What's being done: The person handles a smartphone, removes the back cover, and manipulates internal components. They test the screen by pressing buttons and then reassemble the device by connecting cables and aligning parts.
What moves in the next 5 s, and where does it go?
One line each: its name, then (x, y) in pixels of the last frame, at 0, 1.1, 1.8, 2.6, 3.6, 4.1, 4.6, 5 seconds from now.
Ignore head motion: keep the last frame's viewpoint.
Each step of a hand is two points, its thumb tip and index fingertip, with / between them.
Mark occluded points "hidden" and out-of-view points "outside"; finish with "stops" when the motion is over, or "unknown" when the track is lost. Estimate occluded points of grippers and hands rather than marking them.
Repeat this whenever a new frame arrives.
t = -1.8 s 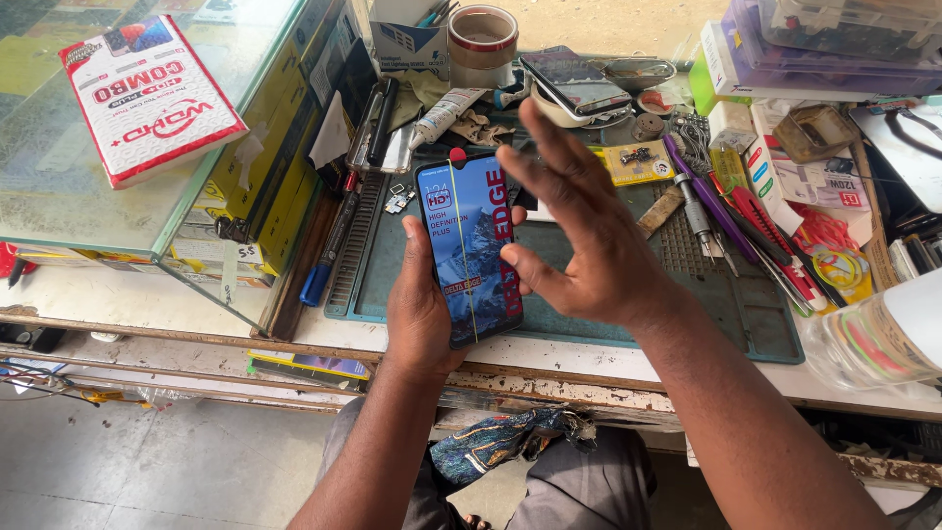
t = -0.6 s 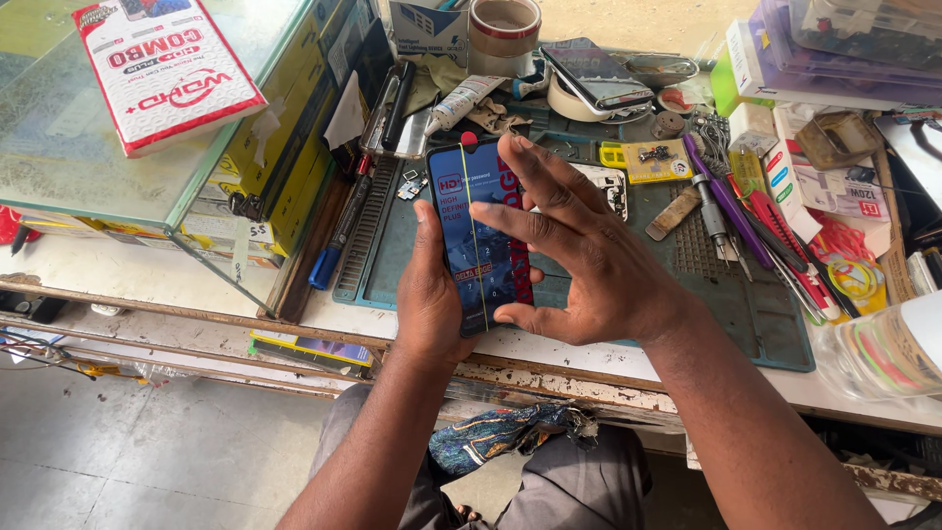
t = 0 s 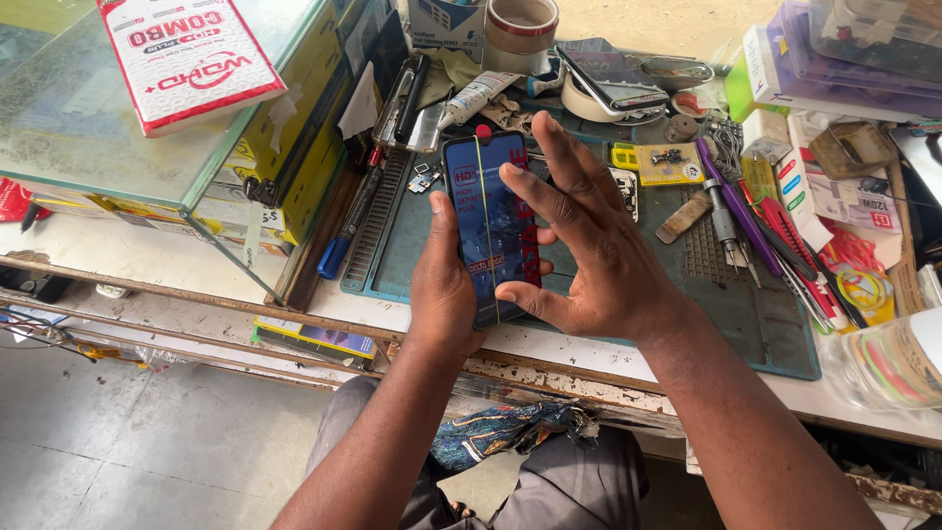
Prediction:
right hand: (493, 300)/(506, 177) (510, 282)/(525, 240) (516, 293)/(532, 254) (520, 302)/(534, 265) (524, 324)/(527, 281) (558, 351)/(498, 306) (543, 354)/(504, 308) (511, 314)/(488, 207)

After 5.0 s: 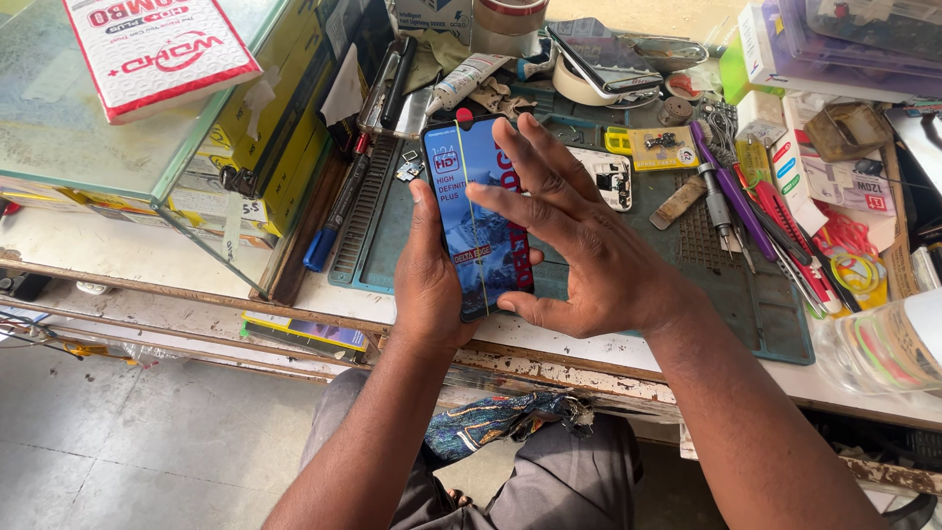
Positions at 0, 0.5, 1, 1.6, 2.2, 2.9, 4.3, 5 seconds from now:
smartphone chassis with exposed circuit board: (477, 218) (480, 218) (487, 224) (488, 222) (485, 223) (490, 224) (494, 204) (575, 141)
replacement display panel with yellow back: (477, 216) (480, 216) (487, 222) (488, 221) (485, 222) (490, 223) (497, 202) hidden
yellow rubber band: (473, 216) (475, 216) (481, 222) (484, 221) (481, 222) (486, 222) (494, 205) (575, 143)
left hand: (410, 188)/(496, 177) (412, 185)/(492, 170) (423, 189)/(508, 175) (424, 191)/(506, 183) (423, 189)/(513, 181) (425, 194)/(511, 182) (449, 163)/(523, 157) (595, 201)/(571, 60)
right hand: (500, 306)/(474, 196) (507, 241)/(519, 138) (513, 222)/(539, 118) (517, 230)/(543, 228) (543, 202)/(547, 183) (514, 258)/(557, 250) (525, 220)/(535, 196) (599, 151)/(577, 166)

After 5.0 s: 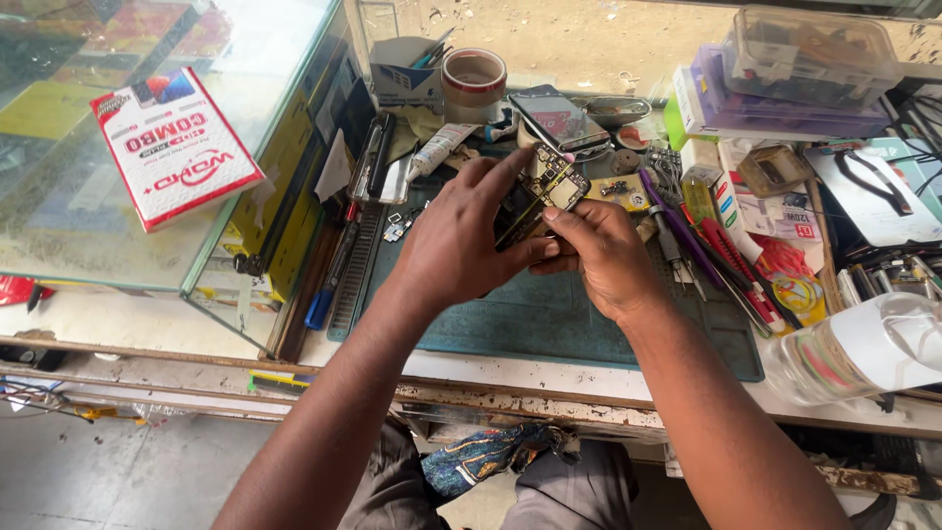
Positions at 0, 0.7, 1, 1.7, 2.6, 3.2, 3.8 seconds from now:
smartphone chassis with exposed circuit board: (533, 206) (553, 193) (540, 199) (558, 208) (532, 210) (524, 236) (528, 238)
yellow rubber band: (533, 208) (552, 195) (540, 202) (555, 208) (536, 205) (531, 239) (538, 237)
left hand: (553, 257)/(521, 145) (554, 237)/(554, 127) (549, 243)/(546, 130) (561, 241)/(565, 152) (561, 234)/(529, 133) (526, 187)/(538, 193) (535, 199)/(528, 201)
right hand: (555, 211)/(538, 224) (565, 201)/(554, 207) (610, 177)/(576, 182) (592, 195)/(582, 187) (570, 194)/(564, 186) (569, 194)/(563, 186) (548, 212)/(559, 207)

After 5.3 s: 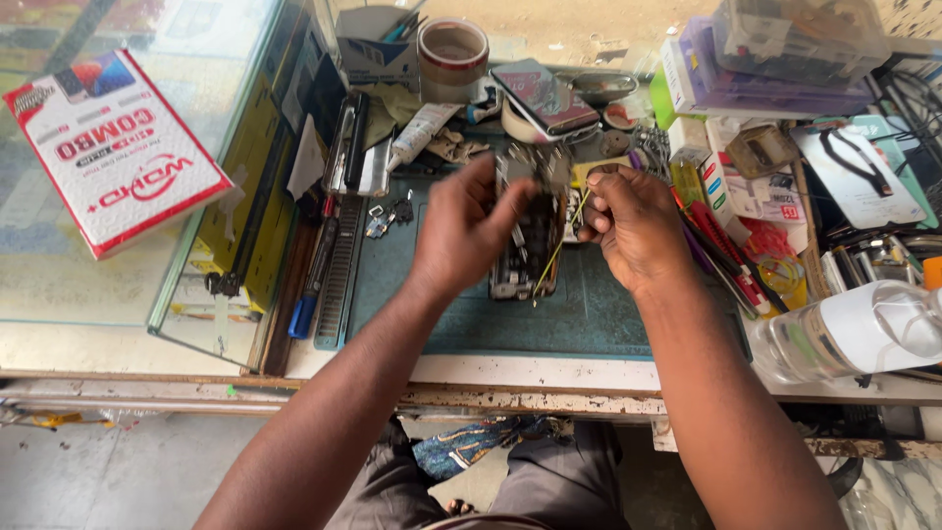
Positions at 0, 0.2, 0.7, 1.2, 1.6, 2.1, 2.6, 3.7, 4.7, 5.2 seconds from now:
smartphone chassis with exposed circuit board: (528, 221) (501, 203) (485, 192) (470, 178) (456, 168) (444, 159) (471, 174) (523, 223) (536, 256) (538, 258)
yellow rubber band: (561, 243) (547, 239) (528, 202) (554, 206) (572, 231) (555, 267) hidden hidden hidden hidden
left hand: (526, 187)/(524, 184) (492, 160)/(496, 156) (469, 149)/(473, 156) (439, 136)/(450, 128) (420, 129)/(432, 122) (401, 123)/(414, 113) (435, 131)/(447, 125) (515, 184)/(517, 178) (543, 236)/(537, 206) (546, 237)/(539, 212)
right hand: (595, 177)/(597, 187) (568, 196)/(567, 204) (549, 210)/(554, 223) (576, 214)/(583, 222) (602, 251)/(608, 254) (578, 254)/(580, 258) (615, 191)/(625, 189) (559, 200)/(568, 190) (553, 234)/(559, 221) (556, 237)/(562, 222)

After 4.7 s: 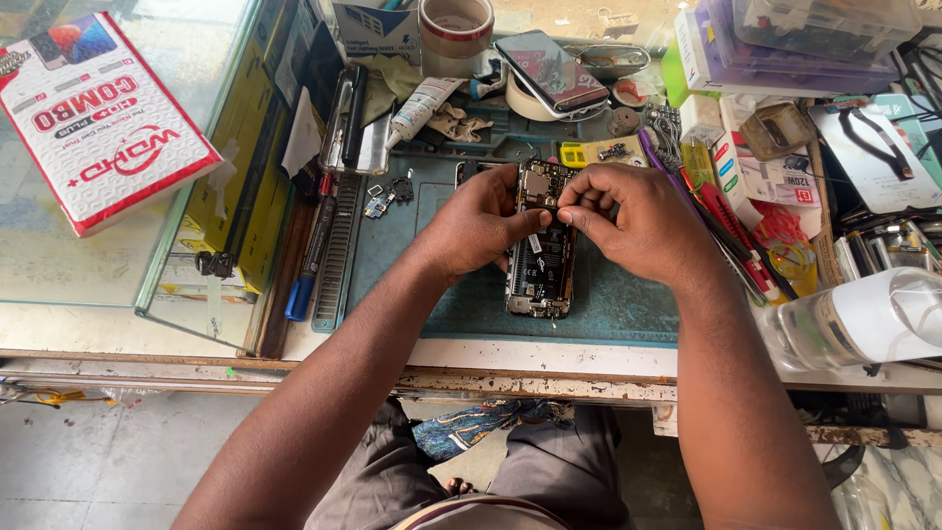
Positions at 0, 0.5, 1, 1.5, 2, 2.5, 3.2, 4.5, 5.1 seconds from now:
smartphone chassis with exposed circuit board: (542, 240) (544, 241) (542, 233) (552, 234) (553, 236) (552, 235) (551, 234) (512, 196) (510, 190)
left hand: (550, 219)/(544, 188) (552, 220)/(546, 194) (544, 197)/(542, 184) (532, 173)/(546, 181) (536, 175)/(540, 194) (537, 175)/(542, 188) (537, 176)/(539, 194) (483, 137)/(503, 141) (489, 134)/(481, 118)
right hand: (560, 217)/(567, 203) (563, 220)/(570, 205) (564, 205)/(570, 194) (542, 206)/(556, 198) (545, 209)/(553, 196) (546, 205)/(553, 195) (546, 207)/(552, 194) (540, 206)/(534, 183) (540, 209)/(536, 177)

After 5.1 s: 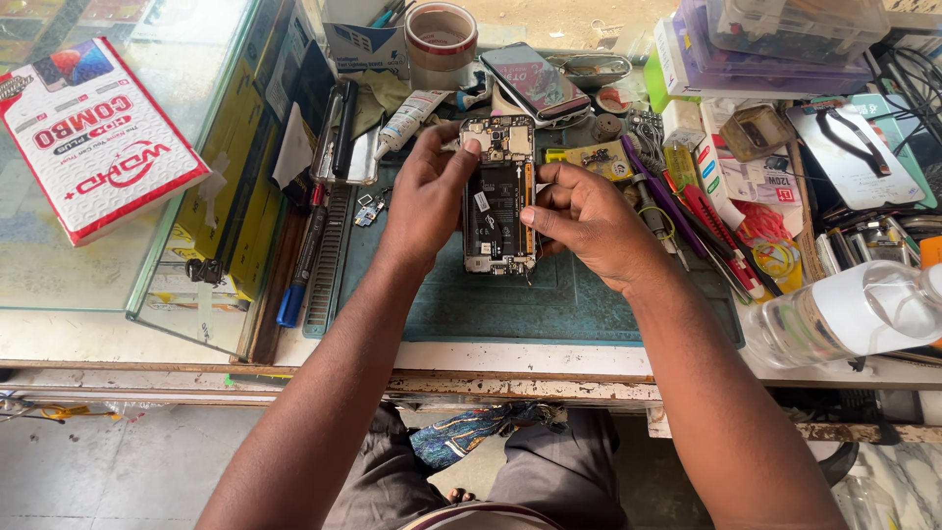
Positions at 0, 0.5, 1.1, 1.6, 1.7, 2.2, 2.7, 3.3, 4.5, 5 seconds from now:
smartphone chassis with exposed circuit board: (497, 196) (526, 167) (520, 160) (536, 153) (536, 153) (510, 102) (470, 48) (446, 93) (474, 286) (476, 281)
replacement display panel with yellow back: hidden hidden hidden (545, 187) (544, 188) (537, 175) (529, 189) (593, 137) (653, 118) (645, 114)
left hand: (475, 143)/(468, 128) (563, 180)/(498, 99) (560, 163)/(511, 109) (585, 158)/(533, 99) (585, 156)/(531, 93) (567, 107)/(498, 36) (520, 51)/outside (496, 109)/(449, 36) (464, 325)/(502, 254) (463, 325)/(498, 244)
right hand: (527, 214)/(523, 183) (536, 201)/(541, 165) (558, 181)/(544, 152) (566, 177)/(549, 141) (567, 177)/(553, 137) (566, 184)/(555, 116) (554, 204)/(540, 119) (617, 143)/(602, 101) (713, 123)/(639, 79) (712, 118)/(623, 85)

